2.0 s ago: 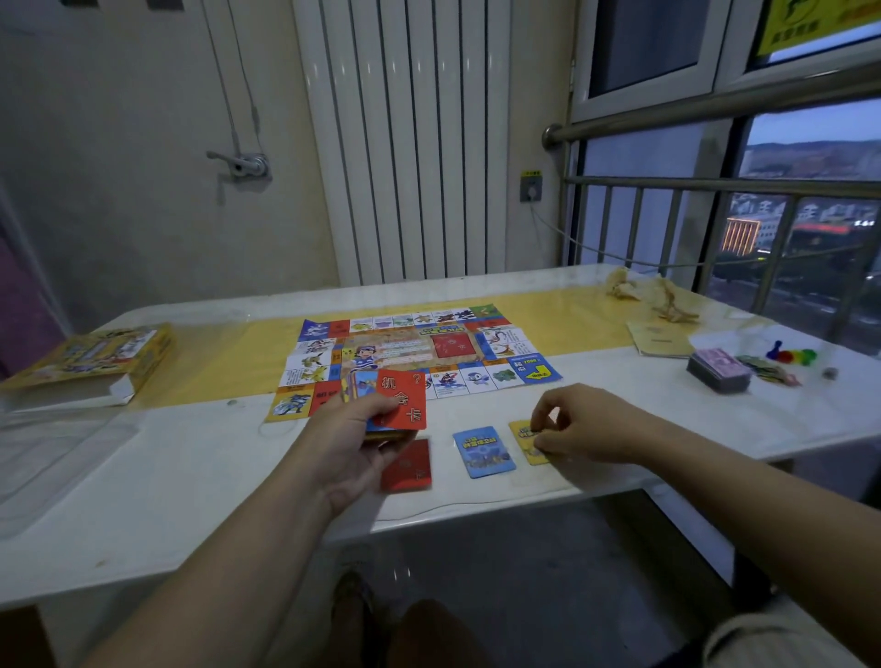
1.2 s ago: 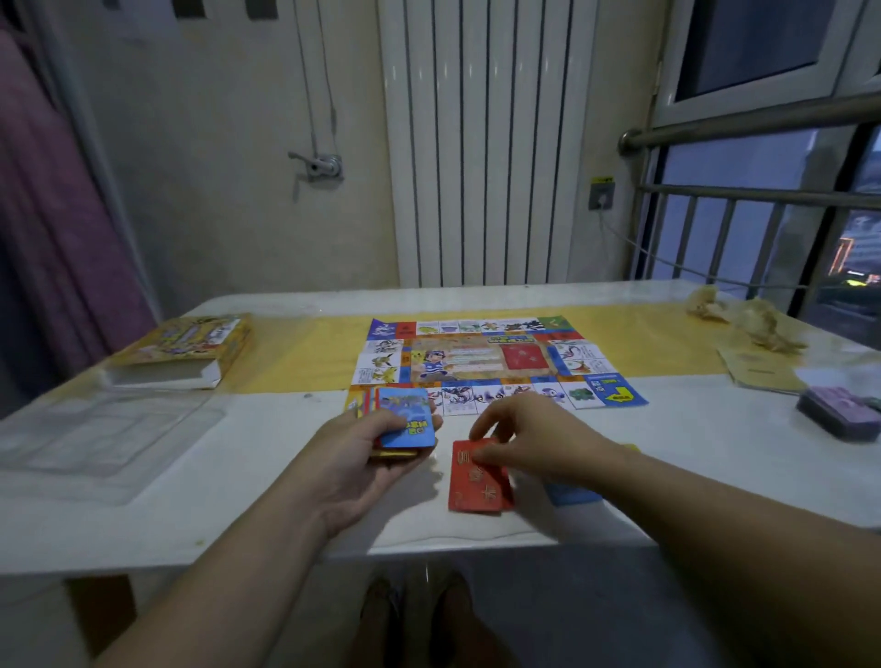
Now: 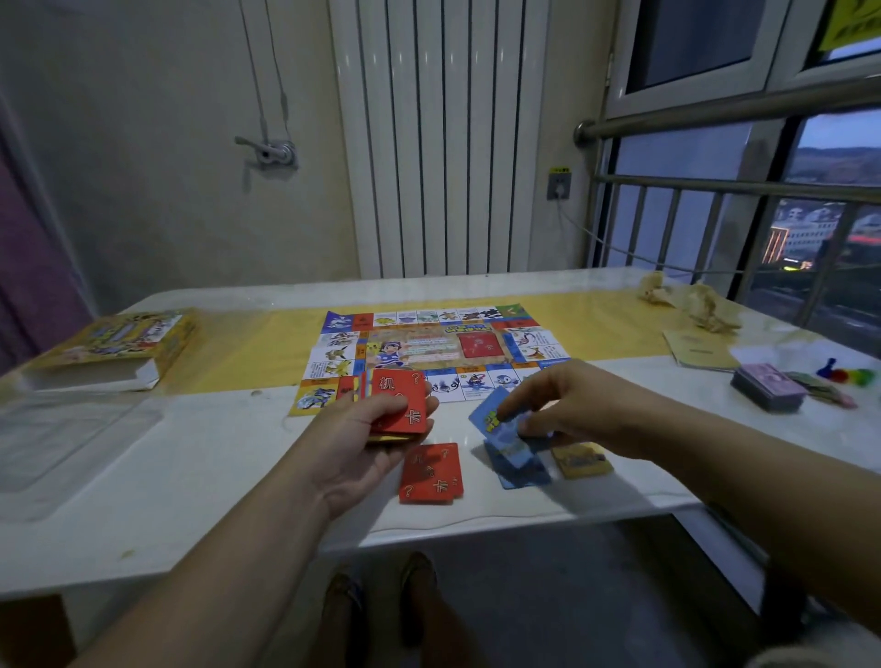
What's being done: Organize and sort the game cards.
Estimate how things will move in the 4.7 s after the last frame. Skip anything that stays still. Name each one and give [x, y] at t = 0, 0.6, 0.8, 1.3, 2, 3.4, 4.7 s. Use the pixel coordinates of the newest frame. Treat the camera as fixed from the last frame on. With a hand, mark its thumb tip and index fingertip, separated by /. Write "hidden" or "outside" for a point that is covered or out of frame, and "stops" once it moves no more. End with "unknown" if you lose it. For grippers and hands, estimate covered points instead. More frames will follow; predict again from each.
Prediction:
stack of mixed game cards: [394, 406] [414, 415] [389, 422] [341, 416] [357, 422] [461, 401] [449, 397]
blue game card: [507, 424] [514, 464] stops
red game card: [399, 401] [440, 421] [433, 424] [431, 421] [436, 479] stops
yellow game card: hidden hidden hidden [338, 414] [360, 419] [577, 448] [590, 451]
blue game cards: hidden hidden hidden hidden hidden [473, 398] [497, 409]
left hand: [414, 398]/[415, 384] [458, 422]/[451, 389] [424, 418]/[424, 395] [362, 387]/[379, 390] [380, 430]/[385, 397] [490, 398]/[484, 378] [476, 384]/[469, 376]
right hand: [513, 426]/[493, 419] [443, 391]/[461, 401] [442, 392]/[450, 402] [434, 392]/[427, 389] [417, 416]/[424, 408] [559, 443]/[580, 418] [495, 386]/[485, 366]

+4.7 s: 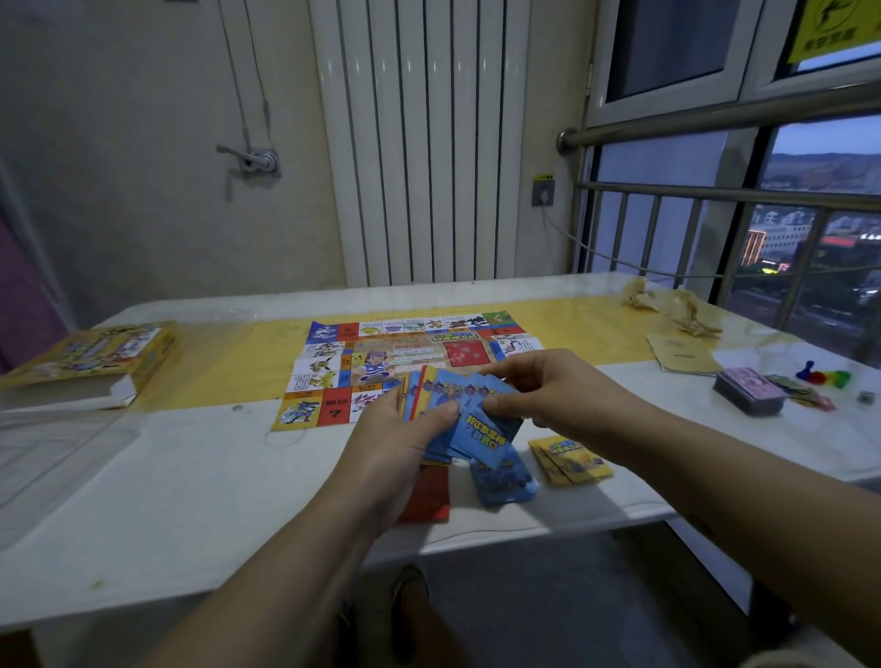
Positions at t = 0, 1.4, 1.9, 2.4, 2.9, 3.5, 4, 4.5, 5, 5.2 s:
stack of mixed game cards: [434, 410] [382, 404] [381, 417] [419, 429] [427, 410] [504, 412] [469, 411] [464, 421] [400, 424] [353, 425]
blue game cards: [482, 423] [476, 415] [492, 466] [500, 480] stops
yellow game card: hidden [383, 398] [380, 413] [456, 430] [530, 391] [572, 439] [575, 457] [571, 466] stops
red game cards: hidden hidden hidden hidden [439, 403] [518, 404] [479, 402] [496, 413] [448, 412] [438, 410]
left hand: [461, 396]/[454, 388] [406, 384]/[415, 384] [388, 415]/[396, 401] [458, 442]/[453, 406] [445, 403]/[447, 382] [526, 398]/[526, 382] [488, 396]/[485, 393] [483, 398]/[488, 389] [429, 403]/[429, 388] [363, 408]/[371, 382]
right hand: [480, 398]/[470, 378] [491, 411]/[491, 406] [489, 441]/[471, 424] [446, 389]/[452, 381] [539, 378]/[523, 355] [566, 408]/[553, 404] [575, 449]/[576, 444] [494, 394]/[501, 385] [443, 382]/[446, 385] [431, 384]/[431, 376]

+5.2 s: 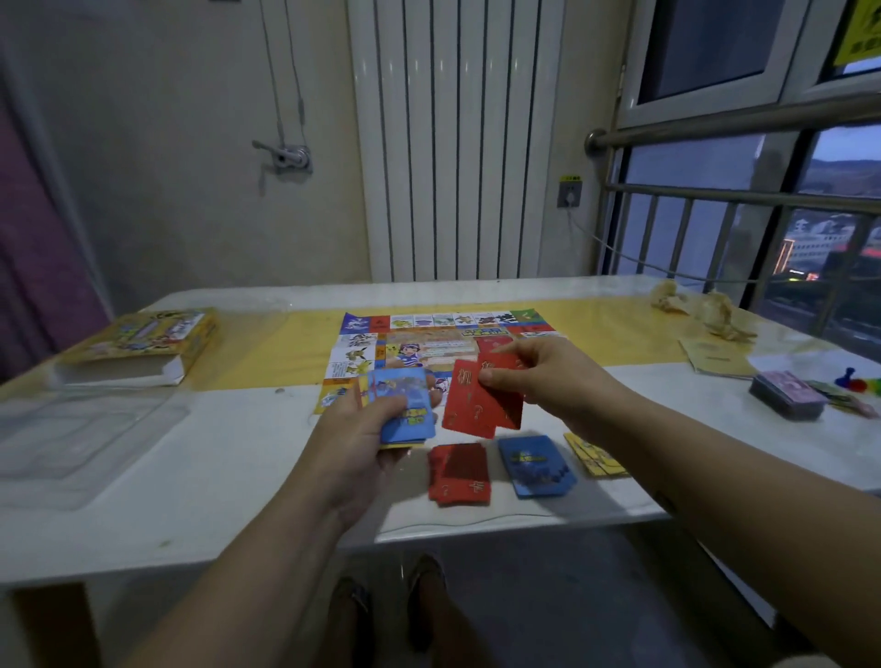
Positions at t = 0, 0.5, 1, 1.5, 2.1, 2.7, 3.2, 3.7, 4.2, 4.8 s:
stack of mixed game cards: [401, 408] [387, 421] [437, 404] [439, 405] [436, 413] [417, 420] [446, 405] [429, 411] [429, 414] [454, 430]
red game cards: [483, 397] [459, 476] [459, 476] [459, 476] [459, 476] hidden hidden hidden hidden hidden
blue game card: [405, 404] [394, 418] [488, 419] [546, 441] [542, 471] [542, 471] [542, 471] hidden hidden hidden
red game card: hidden hidden [446, 397] [447, 402] [469, 417] [462, 478] stops
blue game card: hidden hidden hidden hidden hidden [428, 417] [476, 456] [542, 447] [529, 455] [536, 467]
red game cards: hidden hidden hidden hidden hidden hidden [453, 399] [436, 407] [436, 410] [462, 421]
left hand: [410, 392]/[417, 368] [407, 409]/[399, 383] [466, 397]/[456, 372] [449, 393]/[457, 378] [473, 410]/[463, 378] [433, 417]/[428, 392] [466, 408]/[466, 390] [454, 409]/[439, 377] [458, 413]/[444, 389] [472, 410]/[477, 396]
right hand: [475, 372]/[474, 365] [430, 375]/[428, 363] [498, 428]/[474, 373] [548, 422]/[531, 432] [468, 394]/[471, 376] [443, 372]/[445, 370] [492, 444]/[469, 391] [531, 445]/[521, 448] [528, 455]/[501, 454] [467, 415]/[475, 401]

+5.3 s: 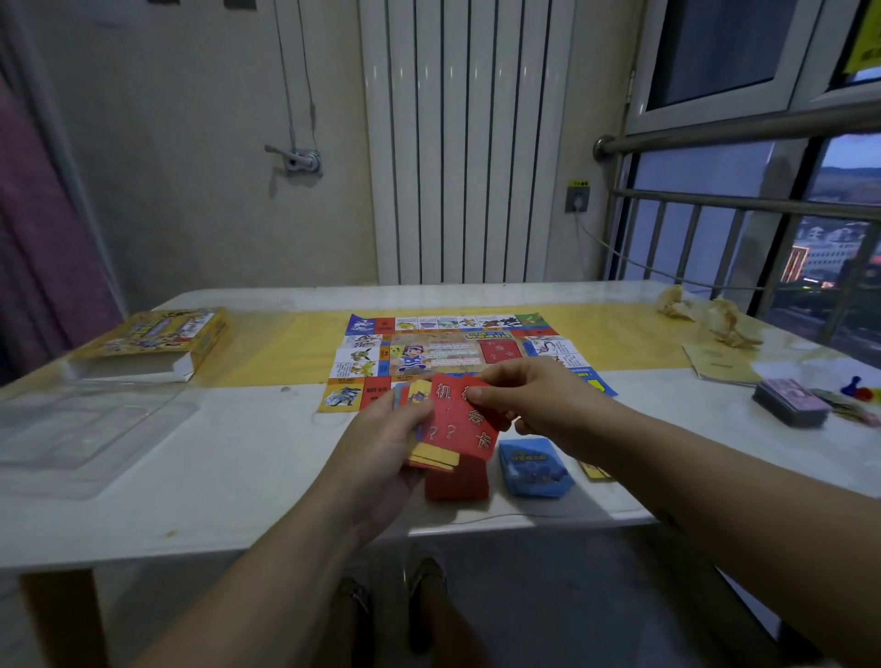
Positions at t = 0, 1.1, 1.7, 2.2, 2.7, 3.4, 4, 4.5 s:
stack of mixed game cards: [425, 424] [409, 427] [425, 411] [446, 386] [469, 394] [477, 412] [407, 417] [384, 423]
red game cards: [463, 417] [458, 479] stops
yellow game cards: hidden [422, 424] [474, 409] [508, 385] [584, 406] [606, 461] stops
red game cards: hidden hidden [419, 396] [446, 379] [470, 393] [497, 414] [449, 416] [443, 418]
left hand: [444, 396]/[448, 374] [412, 420]/[420, 399] [452, 396]/[445, 356] [487, 383]/[476, 341] [495, 366]/[497, 362] [507, 401]/[505, 359] [427, 401]/[437, 387] [420, 394]/[419, 383]
right hand: [463, 393]/[464, 401] [440, 378]/[439, 374] [473, 391]/[477, 389] [512, 373]/[522, 380] [582, 381]/[568, 358] [504, 391]/[521, 397] [462, 392]/[467, 395] [448, 393]/[443, 395]

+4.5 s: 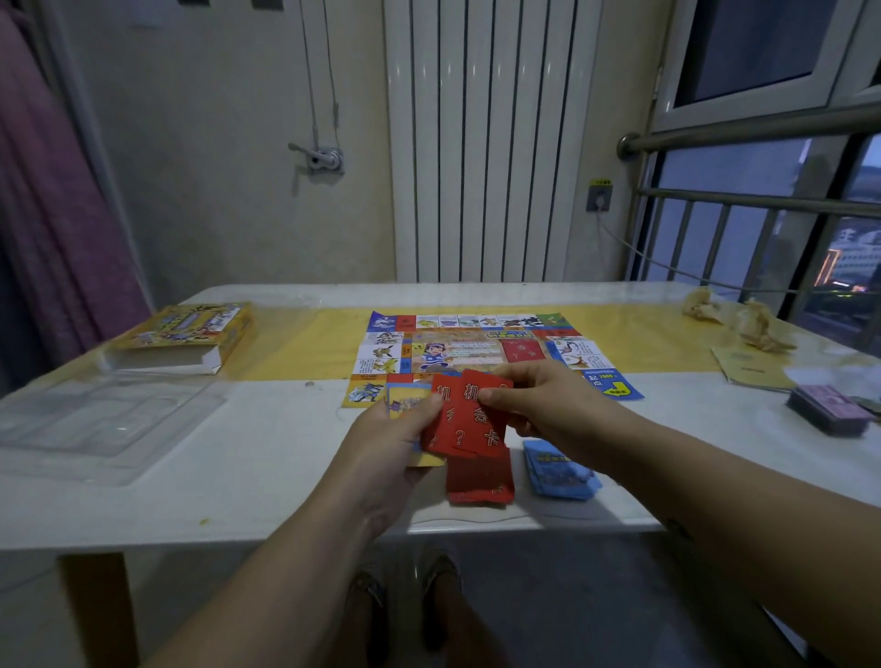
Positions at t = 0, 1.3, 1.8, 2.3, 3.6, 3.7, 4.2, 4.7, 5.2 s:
stack of mixed game cards: [410, 420] [466, 417] [480, 385] [519, 369] [405, 412] [402, 413] [436, 396] [463, 402] [456, 413]
red game cards: [468, 416] [480, 477] [480, 477] [480, 477] hidden hidden hidden hidden hidden
yellow game cards: [410, 415] [508, 417] [548, 383] [613, 400] [639, 463] stops
red game card: hidden hidden [485, 381] [529, 367] [486, 442] [479, 458] [481, 476] stops
blue game card: hidden hidden hidden hidden [423, 407] [417, 407] [495, 394] [552, 413] [563, 467]
red game cards: hidden hidden hidden hidden hidden hidden [436, 390] [463, 401] [463, 409]
left hand: [446, 392]/[445, 381] [490, 403]/[498, 374] [524, 388]/[513, 358] [556, 378]/[552, 352] [423, 402]/[420, 378] [418, 403]/[413, 378] [477, 391]/[471, 360] [490, 384]/[485, 360] [480, 410]/[480, 380]
right hand: [474, 391]/[468, 393] [508, 393]/[514, 390] [556, 374]/[569, 382] [593, 371]/[575, 353] [479, 409]/[474, 399] [466, 429]/[463, 419] [487, 373]/[478, 346] [547, 388]/[527, 394] [542, 449]/[549, 452]

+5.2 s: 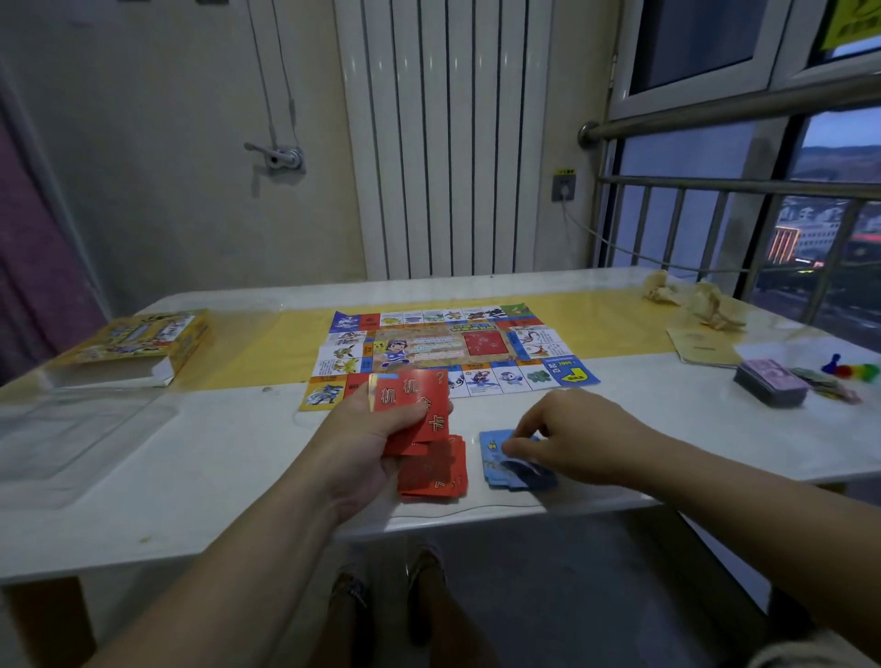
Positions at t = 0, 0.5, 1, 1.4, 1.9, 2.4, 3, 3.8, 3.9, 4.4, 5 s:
stack of mixed game cards: [407, 409] [386, 418] [372, 408] [358, 419] [397, 407] [433, 396] [432, 401] [441, 396] [439, 400] [410, 421] hidden
red game cards: [416, 405] [445, 413] [430, 415] [434, 463] [439, 470] [439, 470] [439, 470] [439, 470] [439, 470] [439, 470] hidden
blue game card: hidden hidden [372, 400] [360, 417] [443, 399] [501, 407] [506, 454] [524, 459] stops
yellow game cards: hidden hidden hidden hidden [395, 402] [439, 393] [440, 398] [526, 392] [549, 390] [599, 433] [593, 440]
red game card: hidden hidden hidden hidden hidden hidden hidden [466, 396] [460, 401] [422, 425] [436, 465]
left hand: [431, 405]/[430, 375] [399, 402]/[410, 367] [417, 394]/[413, 371] [364, 414]/[378, 391] [424, 397]/[426, 368] [455, 388]/[450, 368] [457, 399]/[452, 383] [465, 389]/[462, 372] [459, 391]/[453, 364] [423, 420]/[430, 386] [435, 413]/[412, 383]
right hand: [496, 439]/[505, 441] [447, 389]/[456, 403] [432, 388]/[433, 393] [424, 433]/[426, 415] [440, 376]/[457, 388] [502, 394]/[498, 379] [493, 436]/[515, 441] [549, 387]/[527, 368] [572, 393]/[545, 370] [586, 408]/[571, 406] [566, 383]/[559, 376]

